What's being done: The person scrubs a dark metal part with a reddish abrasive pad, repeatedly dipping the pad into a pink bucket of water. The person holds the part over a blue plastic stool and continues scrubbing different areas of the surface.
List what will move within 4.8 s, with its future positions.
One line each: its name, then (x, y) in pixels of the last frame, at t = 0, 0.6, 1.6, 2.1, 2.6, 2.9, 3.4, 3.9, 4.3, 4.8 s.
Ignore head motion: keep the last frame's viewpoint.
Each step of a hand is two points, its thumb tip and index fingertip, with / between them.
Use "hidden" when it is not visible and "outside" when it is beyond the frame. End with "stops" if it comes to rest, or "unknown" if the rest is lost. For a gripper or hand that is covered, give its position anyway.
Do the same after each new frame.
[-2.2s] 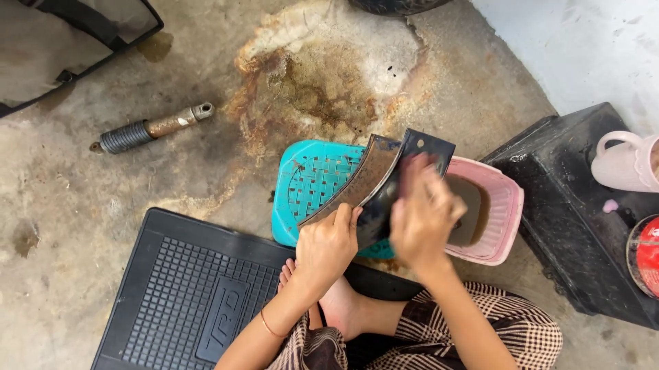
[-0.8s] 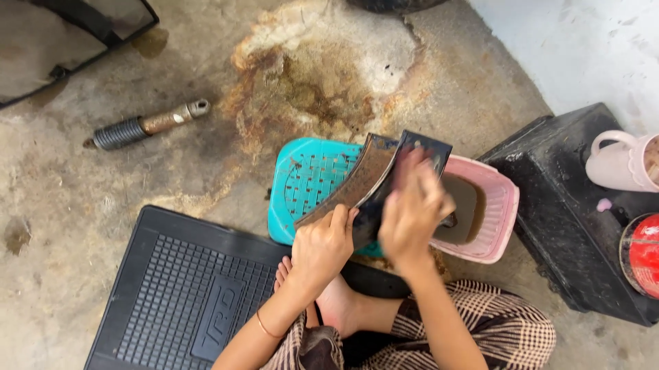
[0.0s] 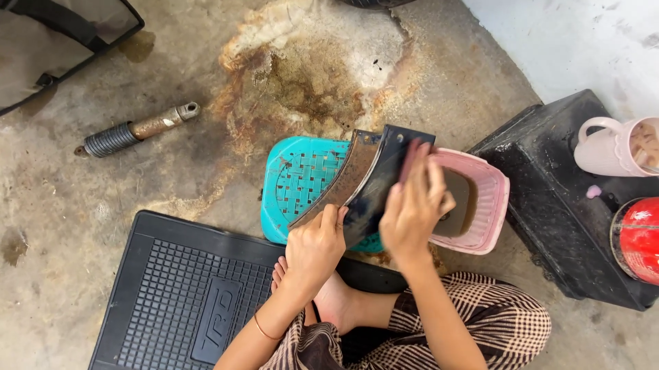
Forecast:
reddish abrasive pad: (415, 158) (427, 166) (415, 165) (351, 218) (412, 169) (401, 172) (348, 213) (411, 173) (425, 166) (361, 209)
left hand: (344, 211)/(334, 222) (345, 213)/(335, 220) (343, 213)/(336, 218) (333, 215)/(331, 215) (329, 203)/(324, 208) (327, 204)/(322, 209) (326, 206)/(321, 212) (326, 209)/(322, 212) (333, 216)/(328, 219) (340, 225)/(336, 236)
right hand: (398, 184)/(413, 154) (419, 191)/(424, 161) (405, 191)/(411, 158) (349, 249)/(344, 216) (399, 199)/(407, 163) (393, 201)/(397, 166) (346, 241)/(340, 211) (403, 199)/(414, 166) (412, 193)/(423, 160) (355, 238)/(357, 207)

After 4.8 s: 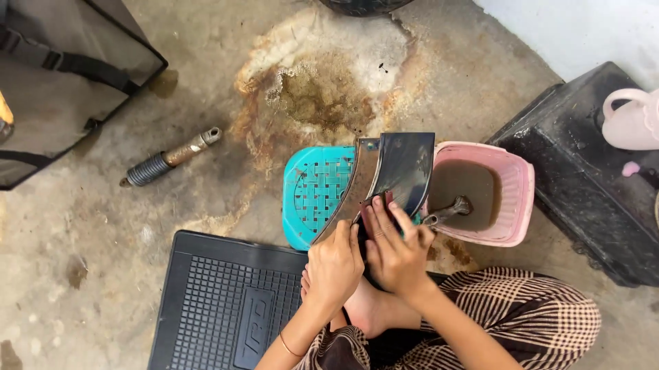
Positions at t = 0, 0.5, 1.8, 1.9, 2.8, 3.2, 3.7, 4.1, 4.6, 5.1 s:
curved dark metal part with rusty edge: (379, 185) (381, 199) (380, 198) (384, 187) (376, 195) (383, 184) (380, 197) (374, 198) (378, 197) (373, 187)
reddish abrasive pad: (373, 211) (427, 175) (416, 169) (377, 211) (409, 166) (380, 199) (424, 153) (399, 170) (410, 160) (381, 185)
right hand: (369, 239)/(368, 209) (418, 199)/(432, 166) (410, 196)/(418, 163) (378, 241)/(371, 210) (399, 196)/(408, 161) (377, 233)/(371, 200) (418, 178)/(424, 146) (393, 199)/(402, 163) (409, 186)/(417, 152) (372, 219)/(371, 186)

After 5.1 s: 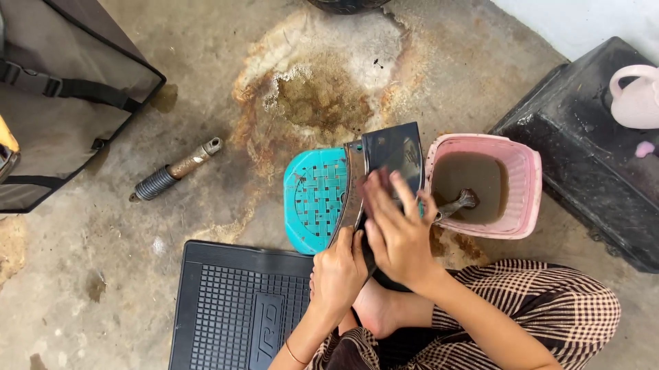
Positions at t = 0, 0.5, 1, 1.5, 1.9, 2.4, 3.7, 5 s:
reddish abrasive pad: (374, 186) (417, 147) (370, 190) (403, 157) (373, 190) (415, 150) (399, 161) (382, 185)
right hand: (368, 221)/(365, 187) (415, 172)/(416, 141) (369, 226)/(363, 193) (395, 183)/(405, 148) (368, 227)/(364, 193) (412, 177)/(411, 143) (394, 190)/(402, 151) (375, 221)/(372, 186)

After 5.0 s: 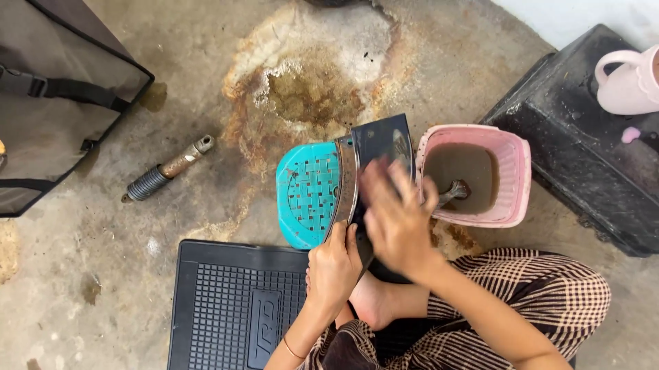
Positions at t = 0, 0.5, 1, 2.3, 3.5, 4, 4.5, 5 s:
reddish abrasive pad: (373, 176) (403, 153) (365, 206) (370, 194) (365, 182) (390, 148) (391, 147) (367, 174)
right hand: (367, 212)/(363, 178) (403, 177)/(407, 145) (360, 237)/(354, 206) (370, 223)/(363, 196) (363, 215)/(358, 184) (386, 177)/(388, 144) (397, 173)/(394, 144) (362, 206)/(358, 179)

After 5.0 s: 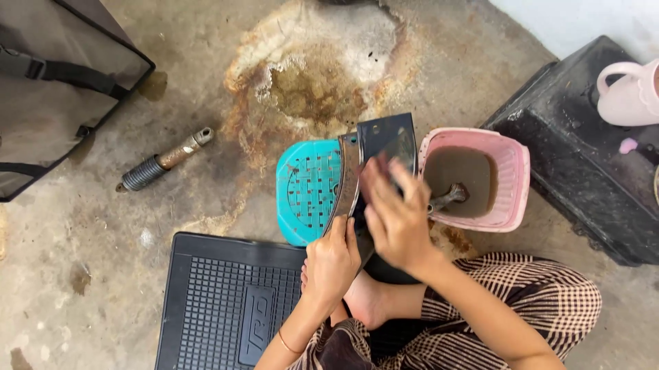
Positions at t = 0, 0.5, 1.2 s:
reddish abrasive pad: (373, 173) (401, 143) (379, 168)
right hand: (367, 204)/(363, 178) (397, 170)/(399, 141) (372, 199)/(372, 169)

